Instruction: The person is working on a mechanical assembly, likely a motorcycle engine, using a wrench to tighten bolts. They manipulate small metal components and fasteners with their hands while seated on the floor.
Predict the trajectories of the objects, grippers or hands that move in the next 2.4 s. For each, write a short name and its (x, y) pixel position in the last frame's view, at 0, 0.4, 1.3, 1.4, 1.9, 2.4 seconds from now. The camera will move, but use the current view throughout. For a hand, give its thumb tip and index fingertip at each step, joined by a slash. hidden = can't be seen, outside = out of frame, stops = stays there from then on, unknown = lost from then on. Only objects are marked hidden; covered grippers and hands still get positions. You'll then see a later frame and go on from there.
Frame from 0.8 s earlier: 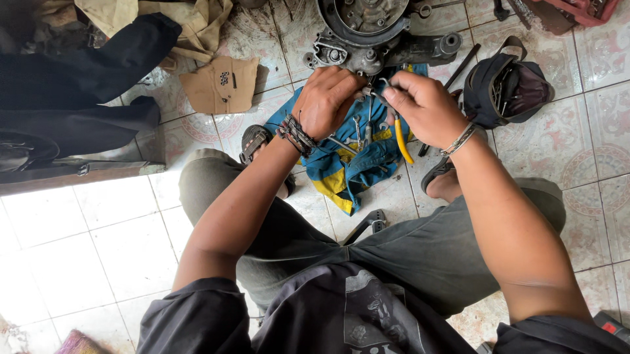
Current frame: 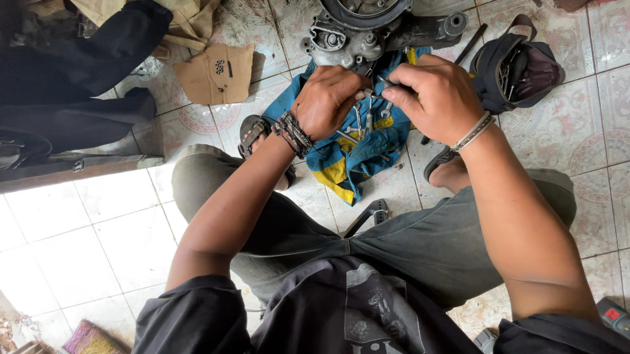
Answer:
left hand: (364, 93)/(369, 90) (364, 89)/(369, 83) (353, 90)/(357, 85) (354, 90)/(360, 84) (366, 99)/(371, 100) (363, 93)/(360, 97)
right hand: (387, 92)/(397, 86) (395, 84)/(398, 89) (388, 86)/(399, 81) (387, 91)/(397, 87) (390, 101)/(393, 99) (390, 91)/(394, 99)

